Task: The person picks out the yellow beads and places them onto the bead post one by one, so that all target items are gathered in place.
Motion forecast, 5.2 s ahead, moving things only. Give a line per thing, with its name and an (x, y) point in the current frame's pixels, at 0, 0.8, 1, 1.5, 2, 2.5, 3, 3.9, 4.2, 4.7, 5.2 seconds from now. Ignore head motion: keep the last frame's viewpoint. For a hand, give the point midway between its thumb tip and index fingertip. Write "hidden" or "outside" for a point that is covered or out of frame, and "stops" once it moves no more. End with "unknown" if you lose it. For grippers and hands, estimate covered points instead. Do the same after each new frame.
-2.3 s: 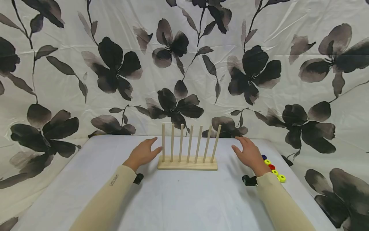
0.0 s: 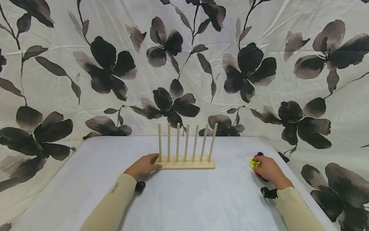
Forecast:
yellow bead: (254, 166) (253, 166) (253, 166) (249, 161) (240, 155) (234, 150) (229, 144) (215, 134) (207, 132) (194, 128) (180, 126)
right hand: (246, 164) (247, 167) (246, 167) (240, 160) (231, 155) (226, 150) (222, 144) (207, 135) (201, 132) (187, 129) (174, 126)

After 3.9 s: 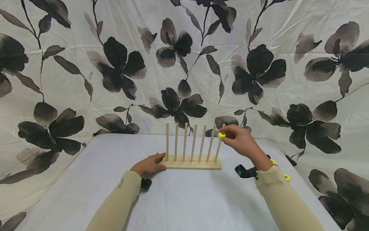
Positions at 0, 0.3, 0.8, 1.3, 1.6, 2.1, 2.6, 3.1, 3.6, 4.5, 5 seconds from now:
yellow bead: (222, 135) (215, 132) (202, 128) (188, 125) (183, 123) (177, 119) (171, 120) (168, 120) (167, 120) (167, 157) (167, 157)
right hand: (215, 135) (208, 132) (195, 128) (182, 125) (177, 123) (170, 120) (164, 120) (161, 119) (160, 120) (163, 119) (172, 120)

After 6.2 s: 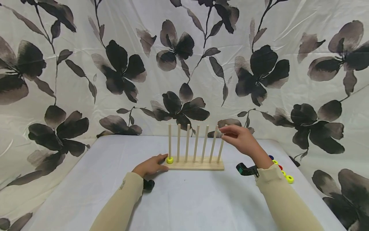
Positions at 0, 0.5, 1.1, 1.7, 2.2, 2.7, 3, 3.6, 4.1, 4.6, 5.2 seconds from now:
yellow bead: (263, 164) (263, 164) (263, 164) (263, 164) (263, 164) (262, 163) (263, 163) (261, 163) (257, 159) (250, 155) (244, 149)
right hand: (215, 134) (230, 142) (242, 150) (250, 156) (253, 160) (254, 162) (255, 163) (254, 163) (246, 159) (240, 155) (236, 147)

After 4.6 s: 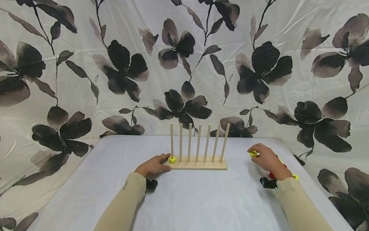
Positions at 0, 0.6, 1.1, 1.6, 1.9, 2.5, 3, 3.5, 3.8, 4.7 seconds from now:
yellow bead: (253, 153) (247, 146) (241, 140) (232, 134) (226, 132) (212, 127) (204, 122) (196, 119) (189, 120) (179, 119)
right hand: (243, 154) (239, 146) (233, 140) (225, 134) (218, 133) (204, 128) (196, 123) (190, 120) (182, 119) (172, 120)

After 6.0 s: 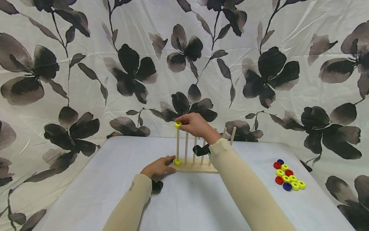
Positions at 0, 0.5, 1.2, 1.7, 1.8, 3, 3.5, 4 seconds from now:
yellow bead: (178, 124) (178, 132) (178, 158) stops
right hand: (172, 125) (172, 125) (174, 125) (184, 127) (186, 127) (220, 138) (233, 142) (242, 146)

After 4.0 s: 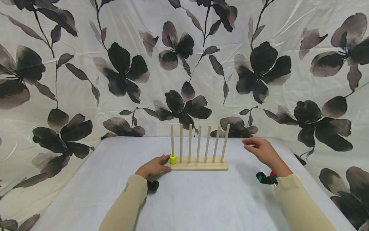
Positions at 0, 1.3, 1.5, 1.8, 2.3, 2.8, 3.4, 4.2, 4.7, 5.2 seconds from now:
yellow bead: (273, 168) (273, 168) (273, 168) (273, 168) (273, 166) (272, 165) (264, 160) (252, 154) (245, 151) (235, 150)
right hand: (236, 143) (261, 159) (263, 162) (265, 164) (265, 165) (264, 163) (255, 159) (243, 152) (237, 149) (228, 148)

